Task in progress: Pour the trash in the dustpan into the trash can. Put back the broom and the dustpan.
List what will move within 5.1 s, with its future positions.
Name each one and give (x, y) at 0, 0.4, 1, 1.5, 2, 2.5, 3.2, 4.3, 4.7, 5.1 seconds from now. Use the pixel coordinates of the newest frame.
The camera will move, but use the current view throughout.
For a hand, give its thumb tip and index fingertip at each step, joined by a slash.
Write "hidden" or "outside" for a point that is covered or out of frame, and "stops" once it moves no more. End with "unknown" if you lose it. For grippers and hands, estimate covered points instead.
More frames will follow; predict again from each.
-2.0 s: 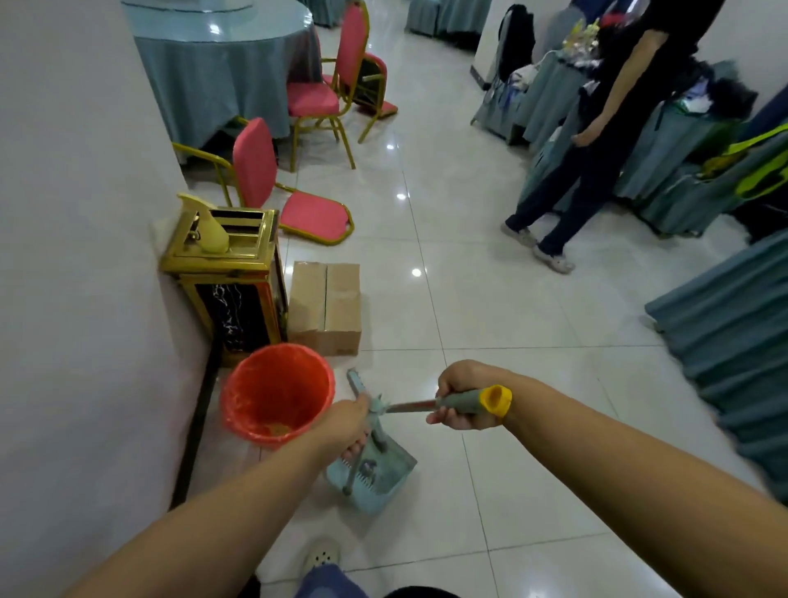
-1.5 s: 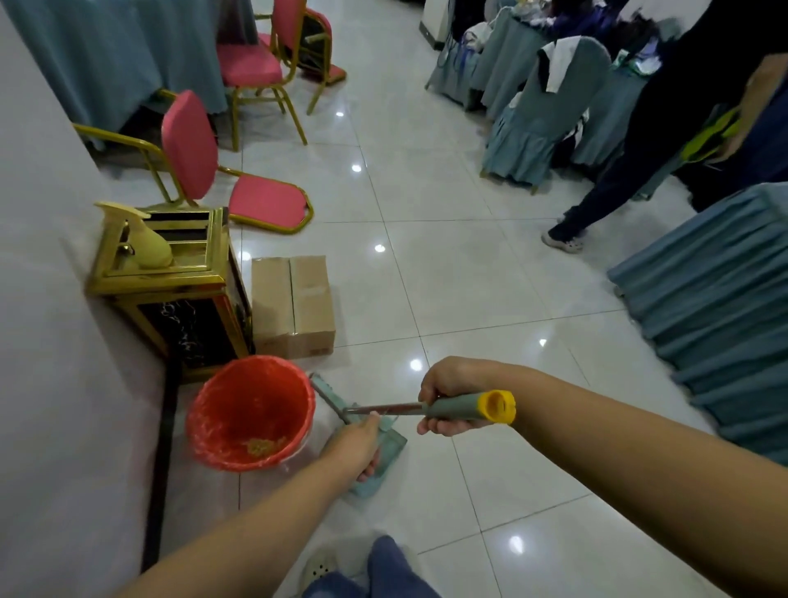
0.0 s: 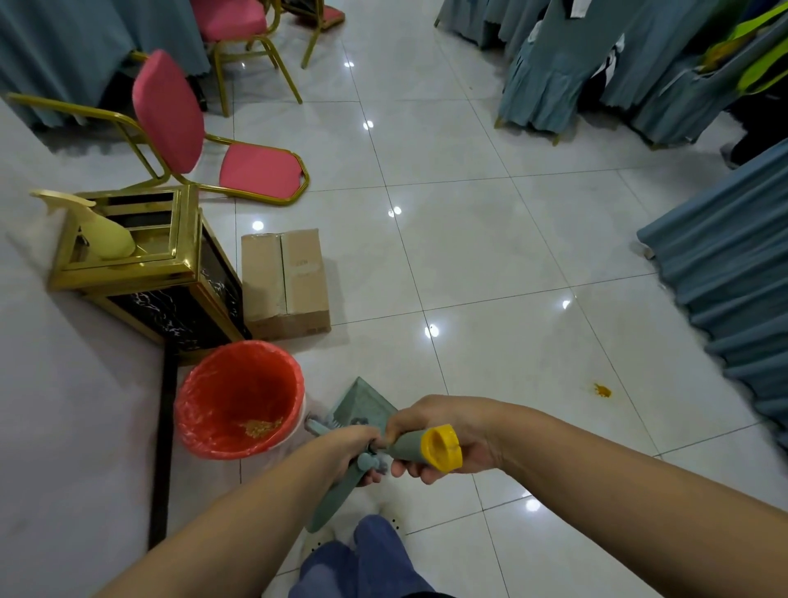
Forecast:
teal long-handled dustpan: (364, 413) (366, 410) (389, 430) (393, 403) (387, 364) (390, 360) (371, 343) hidden hidden hidden
teal broom with yellow-tipped handle: (388, 448) (380, 430) (373, 408) (373, 364) (368, 317) (350, 311) (340, 304) hidden hidden hidden
left hand: (379, 442)/(381, 456) (379, 422)/(375, 455) (376, 425)/(389, 407) (377, 375)/(380, 359) (368, 317)/(368, 309) (339, 305)/(339, 303) (441, 337)/(457, 323) outside outside outside
right hand: (381, 437)/(377, 449) (404, 433)/(371, 406) (387, 399)/(365, 376) (403, 339)/(381, 312) (449, 322)/(429, 308) (461, 325)/(443, 312) (504, 367)/(492, 351) outside outside outside

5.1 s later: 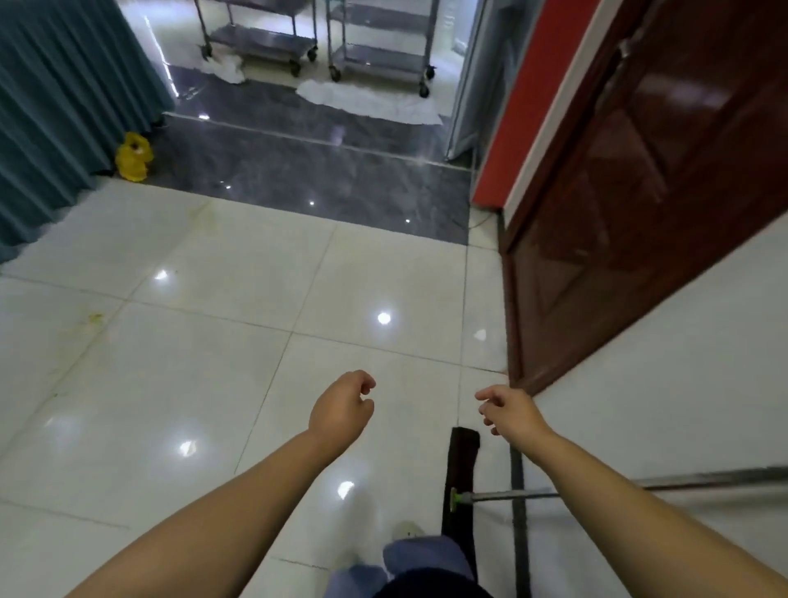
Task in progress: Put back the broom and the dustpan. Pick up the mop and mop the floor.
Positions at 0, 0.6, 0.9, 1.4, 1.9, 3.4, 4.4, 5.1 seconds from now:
flat mop with green grip and brown cloth: (548, 492) (694, 501) (743, 502) (700, 501) (609, 481) (343, 412) (279, 353) (296, 362)
left hand: (365, 395)/(370, 380) (480, 452)/(484, 438) (527, 495)/(530, 482) (501, 499)/(503, 481) (450, 507)/(453, 495) (312, 447)/(316, 443) (275, 363)/(272, 362) (296, 368)/(295, 358)
right hand: (488, 407)/(475, 400) (671, 528)/(665, 502) (737, 508)/(721, 490) (689, 489)/(671, 485) (617, 467)/(599, 455) (365, 414)/(356, 408) (307, 348)/(290, 347) (329, 347)/(313, 361)

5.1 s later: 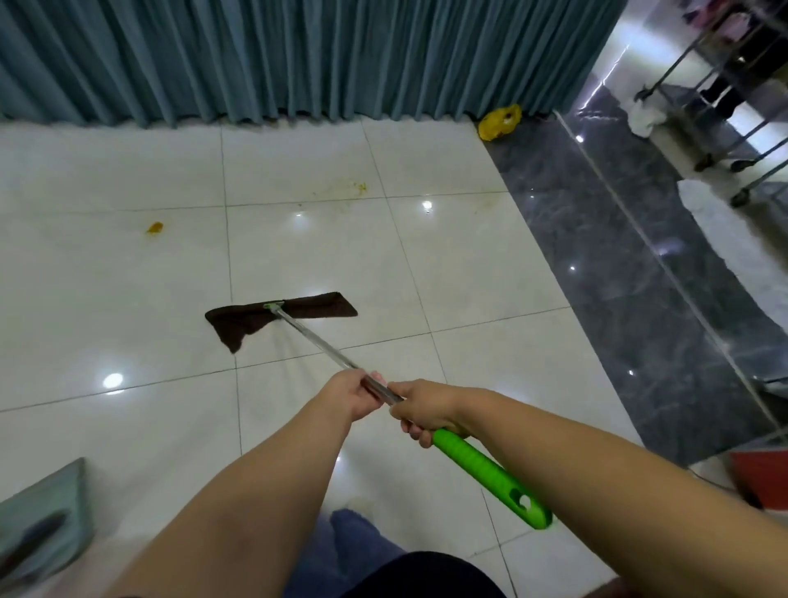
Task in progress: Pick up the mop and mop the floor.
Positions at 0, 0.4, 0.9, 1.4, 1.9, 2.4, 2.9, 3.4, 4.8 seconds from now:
flat mop with green grip and brown cloth: (367, 381) (267, 330) (143, 248) (74, 186) (101, 146) (115, 114) (70, 86) (73, 78) (273, 69)
left hand: (368, 380)/(376, 374) (271, 331)/(275, 325) (152, 251)/(168, 257) (95, 203)/(92, 190) (108, 155)/(123, 165) (119, 125)/(128, 120) (76, 99)/(84, 97) (87, 97)/(89, 90) (274, 89)/(274, 79)
right hand: (399, 410)/(377, 399) (290, 349)/(273, 338) (144, 257)/(137, 242) (73, 189)/(60, 170) (100, 144)/(86, 132) (119, 110)/(115, 110) (78, 80)/(67, 76) (89, 72)/(78, 66) (293, 58)/(283, 51)

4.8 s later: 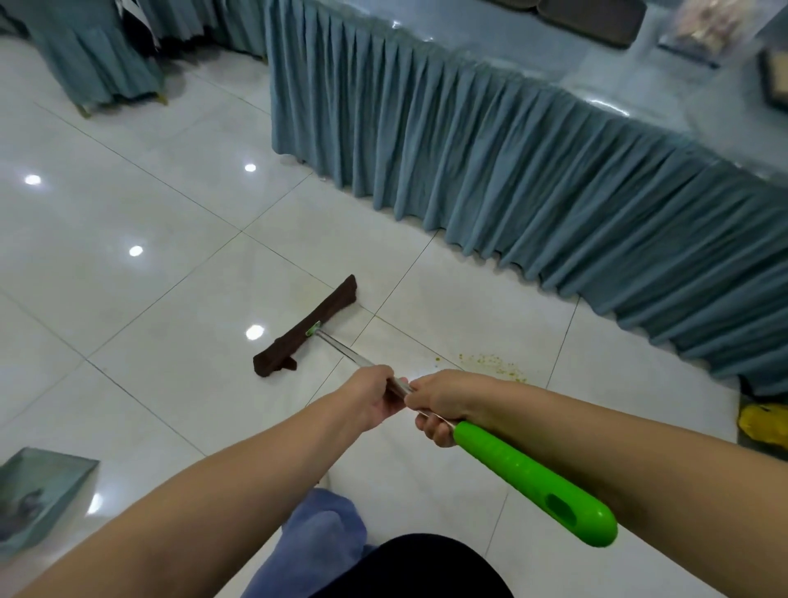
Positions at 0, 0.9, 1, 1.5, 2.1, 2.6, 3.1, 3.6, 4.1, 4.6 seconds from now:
flat mop with green grip and brown cloth: (392, 383) (285, 292) (282, 290) (308, 327) (404, 407) (361, 379) (260, 293) (246, 250) (271, 217) (266, 199)
left hand: (391, 384)/(394, 381) (287, 288)/(293, 290) (282, 286)/(285, 283) (309, 327)/(308, 317) (407, 407)/(416, 404) (368, 373)/(370, 375) (273, 298)/(278, 293) (261, 258)/(263, 257) (278, 225)/(284, 225) (275, 209)/(276, 207)
right hand: (416, 402)/(401, 397) (291, 302)/(283, 298) (288, 299)/(282, 295) (320, 344)/(307, 334) (432, 435)/(421, 437) (377, 406)/(364, 405) (255, 308)/(248, 297) (241, 255)/(230, 259) (273, 219)/(256, 223) (265, 202)/(253, 197)

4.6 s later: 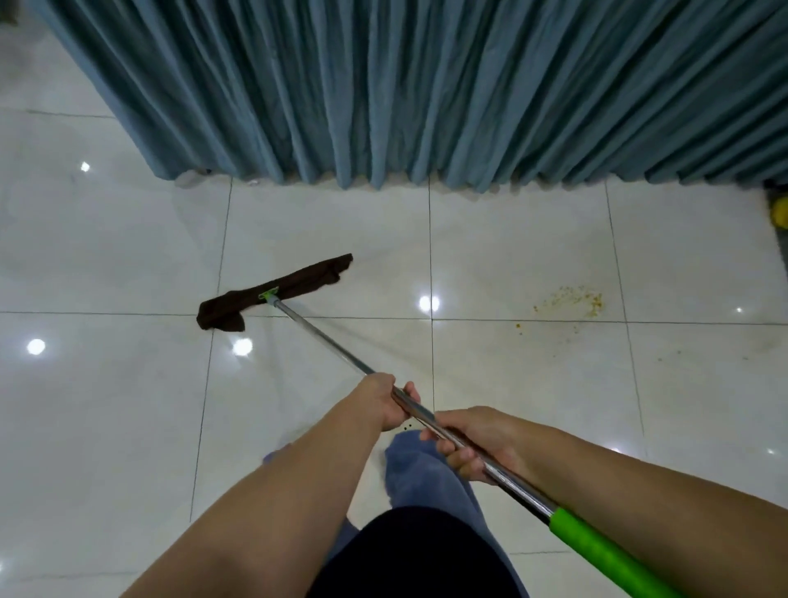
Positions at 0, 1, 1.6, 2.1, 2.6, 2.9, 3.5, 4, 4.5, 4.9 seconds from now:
flat mop with green grip and brown cloth: (400, 396) (313, 538) outside outside (232, 457) (289, 384) (447, 351) (566, 314) (650, 231) (673, 213)
left hand: (392, 379)/(404, 384) (333, 508)/(332, 520) outside outside (252, 448)/(266, 455) (313, 380)/(312, 394) (456, 354)/(452, 369) (559, 319)/(563, 328) (633, 242)/(638, 253) (660, 223)/(657, 235)
right hand: (429, 422)/(425, 440) outside outside outside (183, 487)/(152, 493) (253, 396)/(256, 380) (444, 359)/(452, 348) (577, 309)/(584, 303) (652, 221)/(671, 210) (680, 200)/(693, 196)

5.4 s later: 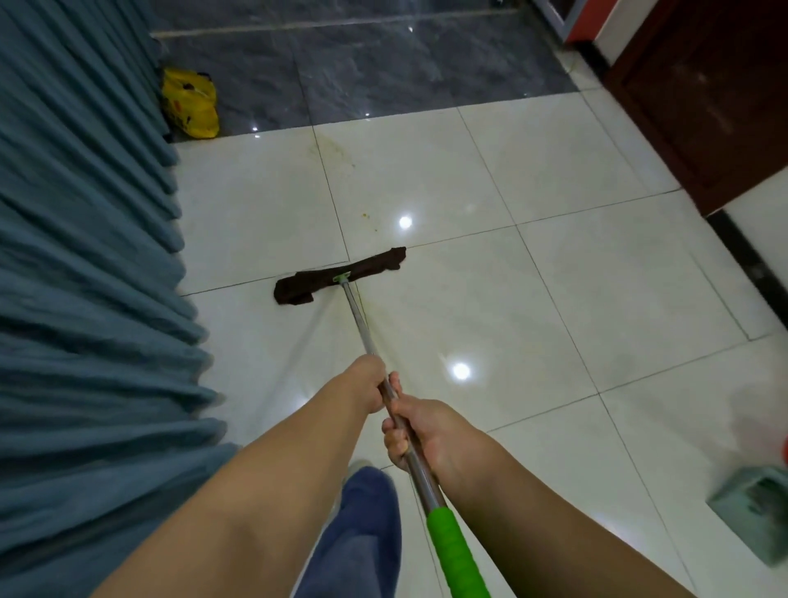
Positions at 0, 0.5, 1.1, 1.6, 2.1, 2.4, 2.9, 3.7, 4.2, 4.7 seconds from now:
flat mop with green grip and brown cloth: (382, 380) (432, 590) outside (381, 498) (336, 333) (341, 321) (390, 410) (503, 470) (453, 309) (416, 188)
left hand: (373, 371)/(388, 368) (427, 555)/(446, 560) outside (378, 484)/(393, 479) (338, 333)/(349, 329) (341, 318)/(354, 320) (380, 397)/(394, 397) (496, 458)/(505, 457) (451, 320)/(457, 309) (419, 205)/(424, 198)
right hand: (390, 394)/(379, 394) outside outside (385, 556)/(384, 575) (335, 361)/(327, 366) (342, 345)/(331, 344) (400, 443)/(391, 455) (530, 522)/(537, 539) (467, 340)/(472, 343) (427, 202)/(428, 194)

